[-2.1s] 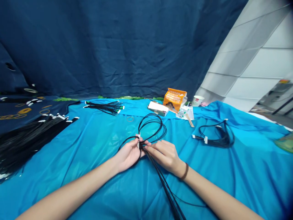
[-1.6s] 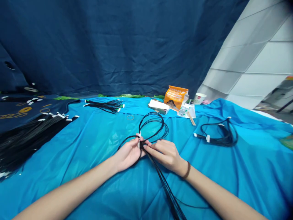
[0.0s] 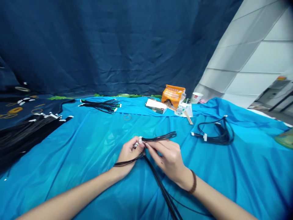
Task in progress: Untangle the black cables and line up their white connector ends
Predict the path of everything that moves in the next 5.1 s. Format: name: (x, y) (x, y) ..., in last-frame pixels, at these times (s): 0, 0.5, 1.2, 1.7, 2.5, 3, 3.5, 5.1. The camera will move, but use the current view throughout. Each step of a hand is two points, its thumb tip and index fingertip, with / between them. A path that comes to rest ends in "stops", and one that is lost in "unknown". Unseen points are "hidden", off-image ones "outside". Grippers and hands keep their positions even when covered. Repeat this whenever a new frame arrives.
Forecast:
black cable bundle with white connectors: (144, 152) (144, 150) (139, 146) (139, 147) (138, 145) (141, 148) (142, 148) (139, 146)
left hand: (145, 143)/(144, 149) (146, 141)/(146, 149) (137, 138)/(138, 141) (137, 139)/(138, 141) (137, 137)/(140, 142) (143, 141)/(143, 145) (144, 141)/(143, 145) (139, 138)/(141, 142)
right hand: (149, 147)/(144, 147) (148, 145)/(145, 146) (147, 157)/(141, 155) (147, 159)/(142, 156) (179, 125)/(176, 120) (152, 148)/(149, 152) (150, 150)/(148, 153) unknown

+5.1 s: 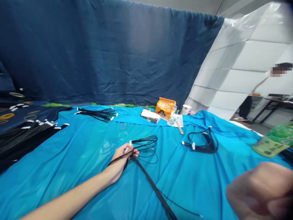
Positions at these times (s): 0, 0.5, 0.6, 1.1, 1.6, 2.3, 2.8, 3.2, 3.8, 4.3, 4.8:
black cable bundle with white connectors: (134, 153) (133, 153) (133, 152) (131, 148) (131, 150) (133, 150) (133, 151) (132, 153) (134, 152) (134, 153) (130, 151)
left hand: (135, 146)/(136, 150) (134, 147)/(134, 148) (133, 147)/(134, 148) (128, 142)/(129, 143) (128, 142)/(131, 144) (132, 145)/(132, 145) (132, 145)/(134, 147) (131, 144)/(133, 146) (132, 144)/(132, 147) (133, 145)/(133, 147) (129, 143)/(130, 144)

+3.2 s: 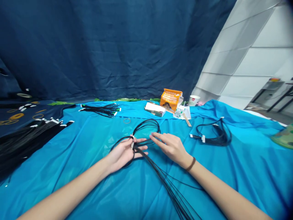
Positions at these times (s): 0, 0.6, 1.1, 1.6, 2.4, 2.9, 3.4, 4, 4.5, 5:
black cable bundle with white connectors: (137, 147) (138, 147) (138, 147) (135, 145) (143, 150) (145, 151) (145, 152) (143, 148) (135, 142) (136, 145)
left hand: (135, 138)/(137, 141) (136, 139)/(136, 142) (137, 139)/(137, 142) (133, 137)/(134, 139) (142, 143)/(143, 150) (146, 147)/(148, 148) (147, 148)/(147, 150) (142, 142)/(143, 149) (131, 135)/(133, 137) (133, 137)/(136, 140)
right hand: (158, 143)/(150, 138) (149, 153)/(145, 151) (148, 155)/(143, 152) (152, 149)/(147, 148) (153, 150)/(150, 151) (152, 151)/(148, 151) (151, 150)/(147, 149) (155, 146)/(147, 141) (158, 143)/(157, 141) (159, 144)/(155, 144)

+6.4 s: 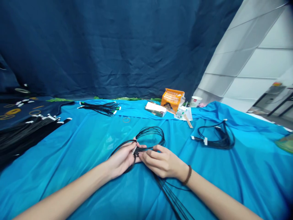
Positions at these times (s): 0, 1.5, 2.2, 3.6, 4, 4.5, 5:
black cable bundle with white connectors: (139, 150) (142, 150) (142, 151) (134, 146) (134, 145) (138, 148) (138, 148)
left hand: (138, 144)/(138, 146) (144, 144)/(145, 145) (145, 146)/(143, 148) (133, 139)/(135, 140) (131, 137)/(133, 139) (135, 139)/(136, 143) (135, 139)/(136, 143)
right hand: (147, 162)/(141, 161) (154, 148)/(152, 151) (153, 146)/(153, 155) (157, 143)/(156, 142) (152, 152)/(146, 148) (148, 157)/(146, 156) (148, 155)/(143, 154)

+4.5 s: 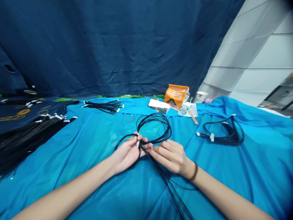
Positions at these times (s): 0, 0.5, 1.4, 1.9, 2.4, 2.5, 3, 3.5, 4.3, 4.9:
left hand: (139, 136)/(140, 139) (139, 136)/(140, 140) (140, 135)/(140, 138) (140, 134)/(141, 137) (140, 133)/(139, 134) (141, 135)/(141, 135) (142, 133)/(143, 133) (141, 132)/(143, 134) (143, 135)/(144, 135) (144, 136)/(146, 138)
right hand: (152, 153)/(149, 152) (151, 152)/(147, 150) (152, 153)/(146, 150) (155, 157)/(149, 155) (178, 128)/(170, 127) (188, 122)/(180, 122) (171, 134)/(164, 133) (161, 138)/(156, 138) (158, 139)/(157, 142) (157, 140)/(155, 143)

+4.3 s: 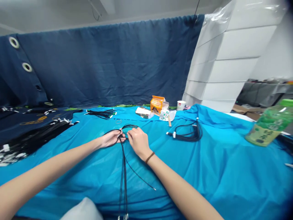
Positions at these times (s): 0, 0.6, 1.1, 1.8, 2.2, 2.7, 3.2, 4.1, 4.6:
right hand: (127, 134)/(128, 137) (128, 135)/(128, 138) (126, 133)/(126, 136) (125, 135)/(124, 137) (125, 135)/(125, 137) (125, 134)/(124, 137) (125, 135)/(124, 137) (125, 142)/(121, 141) (145, 116)/(144, 114)

